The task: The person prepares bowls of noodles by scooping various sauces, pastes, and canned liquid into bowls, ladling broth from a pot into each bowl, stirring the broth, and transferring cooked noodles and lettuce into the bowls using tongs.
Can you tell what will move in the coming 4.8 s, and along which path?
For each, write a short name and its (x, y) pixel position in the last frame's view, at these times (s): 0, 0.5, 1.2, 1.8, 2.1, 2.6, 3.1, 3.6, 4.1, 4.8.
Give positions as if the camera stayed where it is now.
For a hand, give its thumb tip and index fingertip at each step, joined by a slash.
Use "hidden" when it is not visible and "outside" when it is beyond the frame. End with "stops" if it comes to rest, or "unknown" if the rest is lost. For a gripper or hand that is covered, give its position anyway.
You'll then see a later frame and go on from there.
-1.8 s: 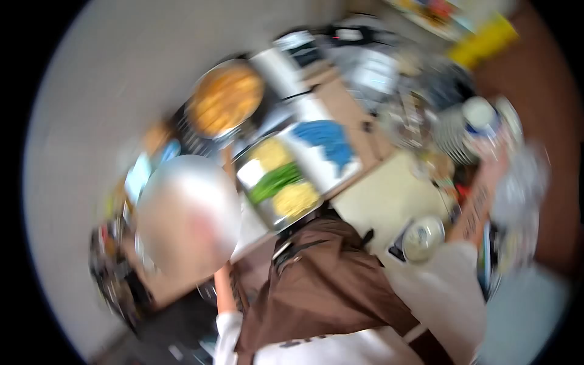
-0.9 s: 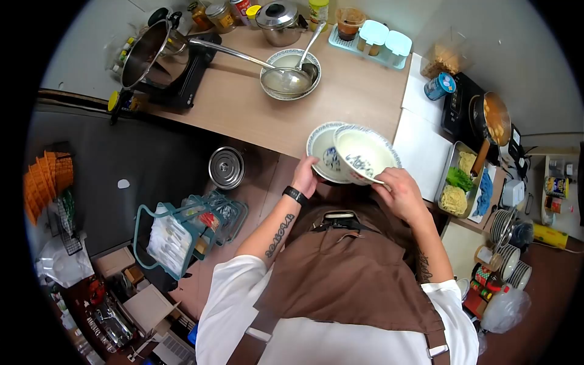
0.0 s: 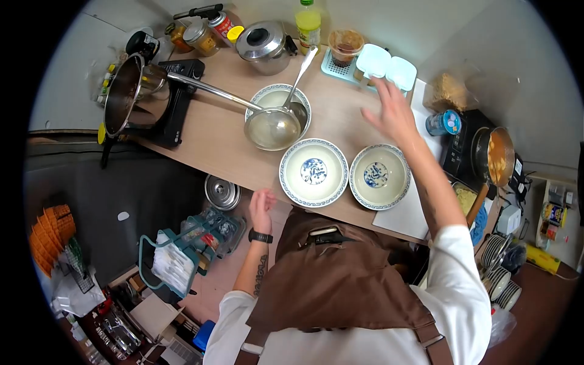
clear plastic cup of red sauce: (344, 48) (332, 82) (362, 191) (365, 193) (366, 195) (366, 182) (357, 169) (349, 168) (362, 188) (369, 173)
clear plastic cup lid: (346, 40) (344, 73) (421, 200) (421, 212) (421, 212) (421, 212) (421, 212) (421, 212) (421, 212) (385, 176)
small black spoon: hidden hidden (360, 199) (375, 202) (380, 196) (372, 194) (392, 188) (395, 179) (365, 196) (374, 184)
left hand: (262, 192)/(269, 190) (310, 172)/(298, 146) (365, 202)/(367, 167) (364, 200)/(374, 173) (363, 201)/(373, 175) (353, 189)/(363, 162) (347, 183)/(353, 153) (339, 183)/(345, 153) (351, 195)/(362, 167) (360, 185)/(363, 151)
right hand: (366, 111)/(374, 79) (332, 90)/(341, 56) (412, 202)/(433, 189) (380, 220)/(383, 211) (382, 209)/(385, 203) (389, 202)/(387, 198) (415, 199)/(408, 196) (413, 191)/(408, 188) (376, 204)/(376, 195) (380, 192)/(394, 159)

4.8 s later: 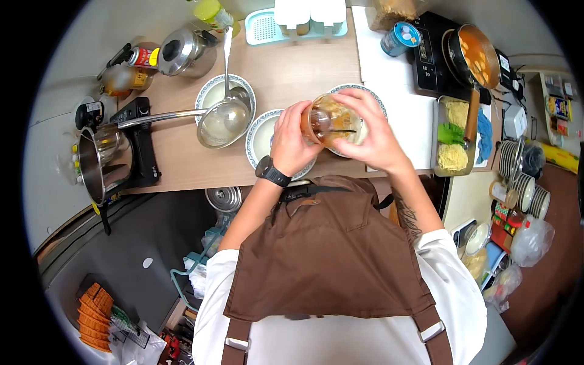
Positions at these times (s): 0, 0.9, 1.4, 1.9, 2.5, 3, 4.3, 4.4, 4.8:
clear plastic cup of red sauce: (328, 121) (250, 16) (258, 17) stops
clear plastic cup lid: (337, 120) (245, 11) (255, 10) stops
steel canister of brown paste: (192, 56) (192, 56) (182, 56) (171, 54) (188, 138) (198, 138) (210, 112) (208, 111) (207, 116)
steel lid with black knob: (176, 51) (175, 48) (129, 127) (182, 150) stops
metal spoon: hidden hidden hidden hidden (183, 162) (154, 171) (189, 140) (199, 168) (192, 159)
left hand: (323, 138)/(309, 102) (173, 46)/(161, 44) (130, 140)/(128, 132) (193, 174)/(188, 172) (153, 185)/(165, 148) (161, 187)/(174, 149) (167, 170)/(198, 128) (167, 171)/(198, 129) (165, 175)/(194, 132)
right hand: (340, 140)/(338, 97) (235, 28)/(229, 4) (190, 44)/(197, 33) (179, 42)/(186, 45) (141, 175)/(147, 160) (170, 160)/(174, 152) (212, 133)/(212, 126) (216, 154)/(217, 148) (204, 151)/(204, 146)

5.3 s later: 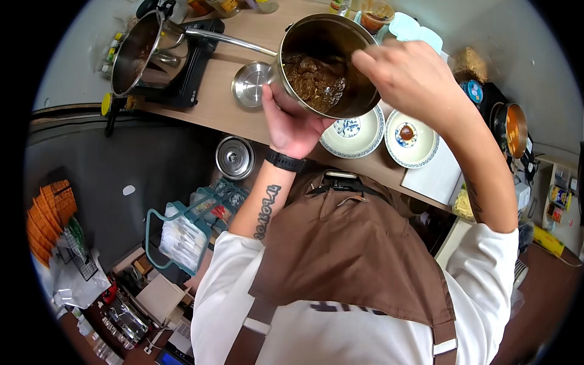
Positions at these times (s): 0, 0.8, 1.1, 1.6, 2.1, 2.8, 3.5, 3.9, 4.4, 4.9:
steel canister of brown paste: (326, 67) (321, 64) (322, 67) (328, 69) (318, 74) (315, 77) (326, 79) (338, 82) (340, 86) (341, 90)
metal spoon: (333, 62) (337, 98) (337, 105) (343, 55) (353, 55) (341, 57) (329, 65) (359, 56) (346, 75) (369, 83)
left hand: (261, 84)/(310, 67) (254, 81)/(308, 64) (254, 83)/(309, 66) (263, 82)/(319, 68) (273, 82)/(318, 70) (280, 85)/(321, 78) (275, 80)/(323, 75) (269, 83)/(324, 75) (271, 84)/(321, 78) (274, 85)/(321, 74)
right hand: (372, 72)/(371, 67) (368, 90)/(368, 84) (375, 99)/(375, 92) (372, 73)/(373, 69) (385, 75)/(389, 69) (383, 108)/(390, 96) (382, 101)/(387, 93) (405, 73)/(393, 57) (400, 93)/(401, 86) (398, 102)/(403, 99)

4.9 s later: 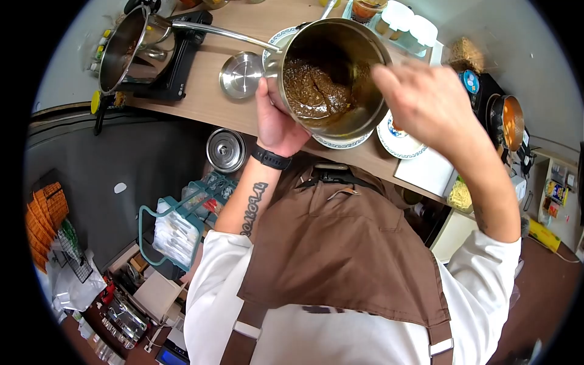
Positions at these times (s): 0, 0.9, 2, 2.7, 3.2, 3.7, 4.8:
steel canister of brown paste: (330, 79) (334, 79) (332, 87) (325, 85) (315, 92) (296, 121) (298, 121)
metal spoon: (360, 71) (385, 72) (370, 59) (353, 69) (344, 107) (322, 137) (323, 117)
left hand: (258, 76)/(309, 63) (259, 74)/(307, 70) (259, 74)/(307, 63) (253, 86)/(297, 73) (246, 97)/(285, 79) (237, 135)/(264, 115) (243, 133)/(273, 117)
right hand: (392, 92)/(397, 89) (426, 101)/(425, 101) (390, 85)/(396, 81) (394, 101)/(396, 95) (376, 119)/(375, 112) (351, 131)/(348, 136) (365, 138)/(359, 128)

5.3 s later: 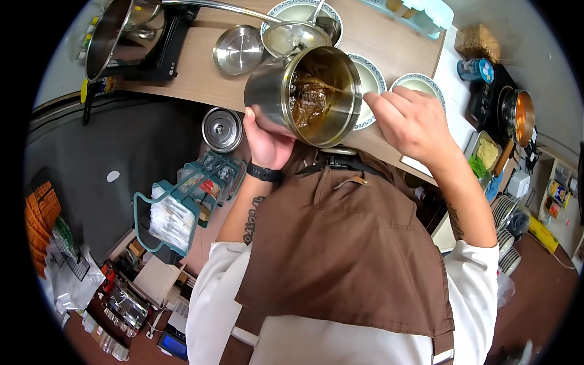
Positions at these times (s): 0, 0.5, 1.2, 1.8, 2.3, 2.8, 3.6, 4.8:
steel canister of brown paste: (307, 96) (304, 93) (293, 91) (280, 91) (277, 92) (279, 93) (280, 111) (211, 114)
steel lid with black knob: (238, 50) (238, 50) (238, 50) (238, 50) (238, 50) (238, 50) (238, 50) (227, 61)
metal spoon: (336, 89) (335, 116) (341, 93) (358, 92) (366, 88) (376, 87) (272, 125) (200, 100)
left hand: (243, 104)/(276, 91) (243, 105)/(275, 88) (232, 109)/(267, 89) (221, 112)/(255, 89) (220, 113)/(254, 90) (219, 114)/(255, 91) (223, 124)/(255, 103) (175, 139)/(187, 114)
right hand: (383, 113)/(376, 101) (362, 110)/(358, 117) (398, 93)/(389, 98) (384, 110)/(382, 105) (392, 108)/(390, 101) (403, 108)/(400, 105) (296, 120)/(309, 115) (218, 40)/(227, 41)

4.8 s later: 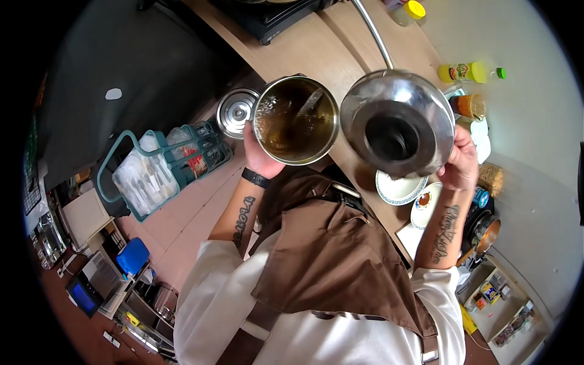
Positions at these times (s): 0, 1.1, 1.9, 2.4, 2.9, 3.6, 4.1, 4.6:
steel canister of brown paste: (295, 120) (351, 132) (438, 51) (432, 50) stops
steel lid with black knob: (397, 125) (389, 143) (454, 50) (443, 44) stops
seasoning box of yellow paste with light blue lid: (475, 130) (475, 130) (475, 130) (475, 130) (475, 130) (473, 123) (477, 148) (449, 202)
left hand: (248, 119)/(281, 105) (309, 125)/(338, 127) (426, 36)/(436, 43) (417, 30)/(415, 24) (360, 164)/(361, 161) (473, 125)/(460, 124) (470, 147)/(464, 152) (429, 216)/(434, 209)
right hand: (441, 140)/(438, 141) (395, 154)/(408, 137) (466, 44)/(467, 42) (459, 81)/(466, 74) (357, 252)/(351, 257) (423, 269)/(421, 267) (444, 268)/(444, 269) (475, 281)/(475, 279)

